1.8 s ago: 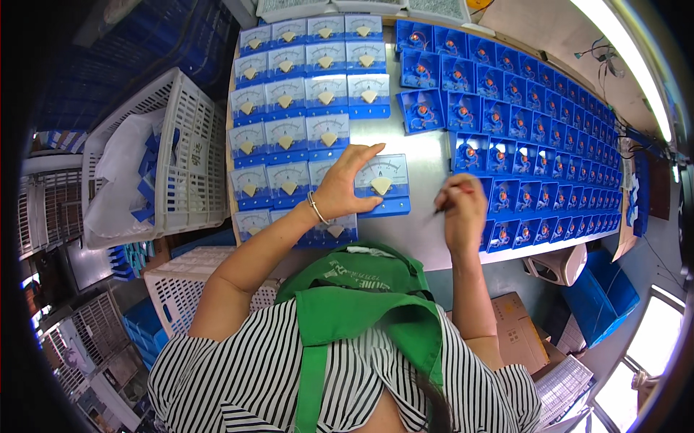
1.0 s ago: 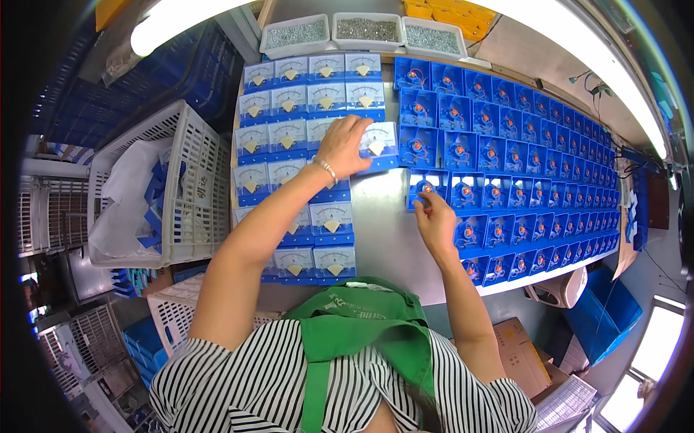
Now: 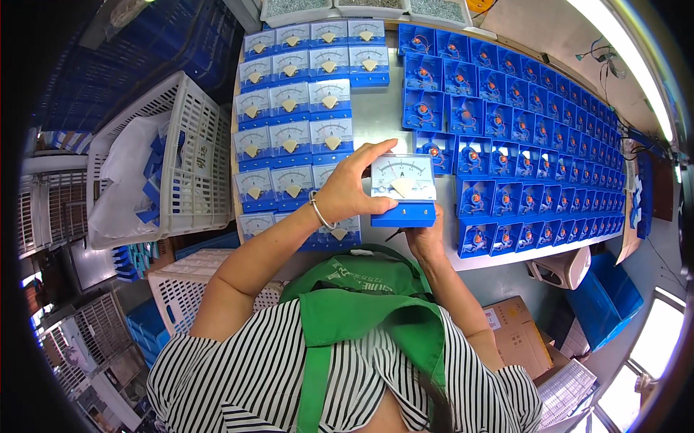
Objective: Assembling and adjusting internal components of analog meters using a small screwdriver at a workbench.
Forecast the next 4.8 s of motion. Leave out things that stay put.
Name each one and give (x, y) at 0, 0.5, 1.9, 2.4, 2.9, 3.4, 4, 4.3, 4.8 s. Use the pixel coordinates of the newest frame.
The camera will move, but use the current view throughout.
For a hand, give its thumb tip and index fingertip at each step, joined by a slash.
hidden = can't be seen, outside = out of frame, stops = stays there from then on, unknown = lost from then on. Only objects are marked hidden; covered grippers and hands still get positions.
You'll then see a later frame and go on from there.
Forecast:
red-handled screwdriver: (401, 231) (449, 191) (423, 205) (424, 212) (439, 213) (407, 241) (403, 244) (406, 246) (411, 249)
blue analog meter: (403, 189) (382, 181) (386, 196) (385, 198) (385, 203) (395, 197) (394, 203) stops
right hand: (408, 202)/(404, 199) (433, 195)/(434, 182) (402, 206)/(429, 197) (415, 211)/(429, 199) (438, 214)/(446, 202) (404, 213)/(403, 215) (403, 219)/(401, 222) (404, 221)/(403, 225) (412, 217)/(408, 220)

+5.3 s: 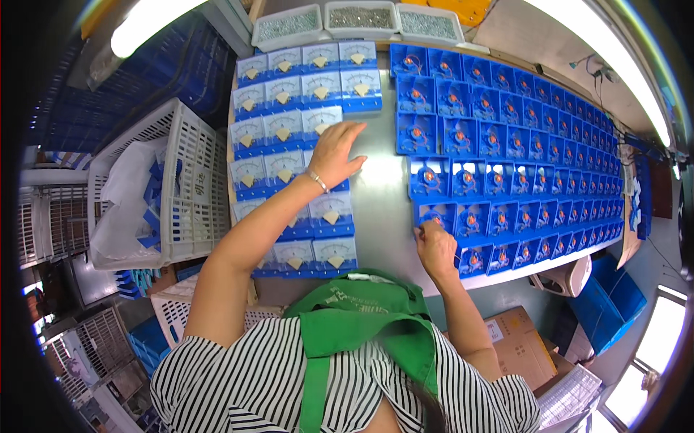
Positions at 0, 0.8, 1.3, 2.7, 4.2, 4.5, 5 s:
red-handled screwdriver: (436, 225) (401, 254) (390, 270) (427, 242) (417, 250) (418, 250) (461, 236)
blue analog meter: (361, 90) (392, 205) (393, 232) (384, 237) (377, 238) (378, 240) (376, 233)
left hand: (364, 160)/(366, 127) (382, 222)/(388, 161) (384, 249)/(389, 181) (378, 250)/(387, 191) (372, 251)/(377, 193) (373, 252)/(377, 193) (368, 249)/(371, 185)
right hand: (416, 234)/(421, 235) (398, 219)/(393, 218) (397, 236)/(396, 232) (424, 242)/(436, 224) (410, 251)/(419, 238) (411, 249)/(423, 238) (450, 226)/(448, 219)

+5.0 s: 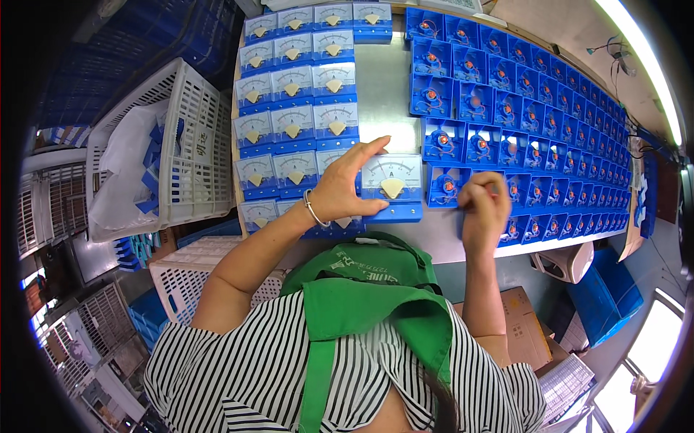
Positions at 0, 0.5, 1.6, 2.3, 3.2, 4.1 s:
red-handled screwdriver: (479, 198) (413, 237) (413, 241) (467, 247) (450, 224) (393, 235)
blue analog meter: (391, 187) (409, 195) (406, 201) (480, 207) (451, 229) (455, 236)
blue analog meter: (372, 22) (372, 22) (372, 22) (372, 22) (376, 36) (388, 196)
left hand: (381, 206)/(388, 139) (398, 213)/(401, 139) (394, 216)/(399, 148) (381, 184)/(391, 151) (361, 38)/(364, 14) (381, 211)/(389, 133)
right hand: (468, 186)/(467, 179) (414, 208)/(411, 212) (414, 211)/(408, 209) (492, 219)/(489, 229) (440, 221)/(445, 210) (399, 195)/(393, 196)

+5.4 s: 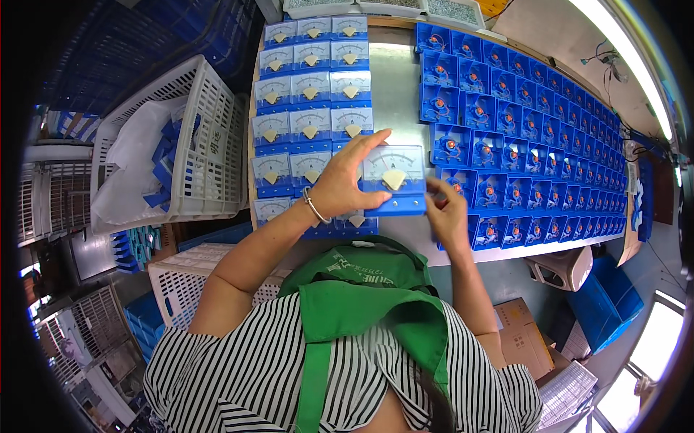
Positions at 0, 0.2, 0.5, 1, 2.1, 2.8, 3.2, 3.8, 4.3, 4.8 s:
red-handled screwdriver: (438, 199) (456, 192) (448, 195) (421, 211) (424, 208) (436, 205) (469, 197) (411, 237) (417, 233) (423, 229)
blue analog meter: (394, 180) (391, 185) (397, 194) (391, 193) (388, 193) (387, 194) (386, 194) (397, 192) (397, 207) (394, 205)
left hand: (384, 199)/(388, 132) (384, 201)/(389, 141) (388, 208)/(397, 146) (384, 208)/(393, 149) (381, 211)/(389, 150) unknown
right hand: (422, 197)/(423, 184) (445, 191)/(453, 168) (446, 197)/(457, 175) (409, 224)/(413, 198) (411, 215)/(424, 198) (425, 203)/(437, 190) (481, 186)/(479, 180) (403, 211)/(399, 214) (402, 222)/(399, 223) (401, 222)/(398, 221)

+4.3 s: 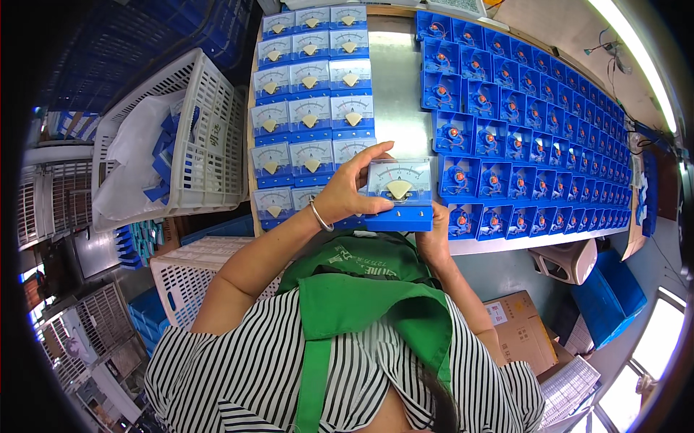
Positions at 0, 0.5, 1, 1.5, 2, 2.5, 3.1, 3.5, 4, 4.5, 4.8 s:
red-handled screwdriver: (420, 222) (426, 219) (432, 215) (422, 216) (411, 217) (400, 218) (391, 216) (391, 216) (415, 194) (411, 111) (394, 210)
blue analog meter: (399, 195) (396, 192) (391, 177) (388, 52) (398, 25) stops
blue analog meter: (352, 222) (352, 222) (352, 222) (357, 207) (364, 202) (384, 166) (382, 166) (380, 165) (377, 138) (392, 84) (395, 87)
blue analog meter: (347, 153) (347, 153) (347, 153) (347, 153) (347, 153) (347, 153) (347, 153) (347, 153) (347, 153) (356, 156) (376, 152)
left hand: (388, 208)/(390, 146) (387, 208)/(387, 145) (382, 196)/(378, 133) (348, 226)/(356, 189) (356, 224)/(358, 185) (372, 183)/(366, 124) (373, 187)/(368, 125) (372, 187)/(367, 125) (368, 167)/(358, 114) (358, 178)/(361, 137) (376, 175)/(373, 112)
right hand: (404, 211)/(401, 212) (403, 211)/(400, 210) (421, 193)/(412, 191) (382, 68)/(387, 68) (395, 65)/(396, 51) (394, 182)/(391, 184) (391, 186)/(390, 183) (392, 186)/(391, 185) (422, 151)/(414, 163) (398, 112)/(402, 111) (388, 174)/(385, 177)

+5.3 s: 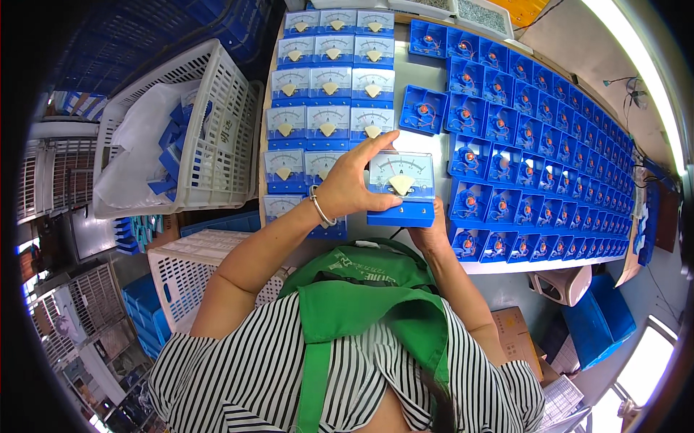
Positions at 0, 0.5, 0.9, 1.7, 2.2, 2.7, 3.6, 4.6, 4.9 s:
red-handled screwdriver: (396, 233) (397, 232) (449, 180) (423, 215) (428, 205) (432, 209) (445, 207) hidden hidden
blue analog meter: (401, 188) (398, 186) (389, 185) (390, 197) (393, 199) (390, 198) (387, 201) (400, 205) (399, 203)
left hand: (394, 204)/(397, 135) (392, 202)/(394, 135) (385, 200)/(392, 141) (384, 213)/(394, 153) (388, 212)/(397, 153) (386, 215)/(395, 153) (383, 217)/(393, 157) (394, 222)/(395, 152) (394, 221)/(395, 152)
right hand: (403, 199)/(400, 187) (402, 203)/(399, 199) (436, 180)/(442, 160) (407, 229)/(414, 203) (404, 202)/(434, 194) (418, 210)/(433, 196) (442, 205)/(450, 194) (404, 223)/(399, 217) (405, 219)/(399, 217)

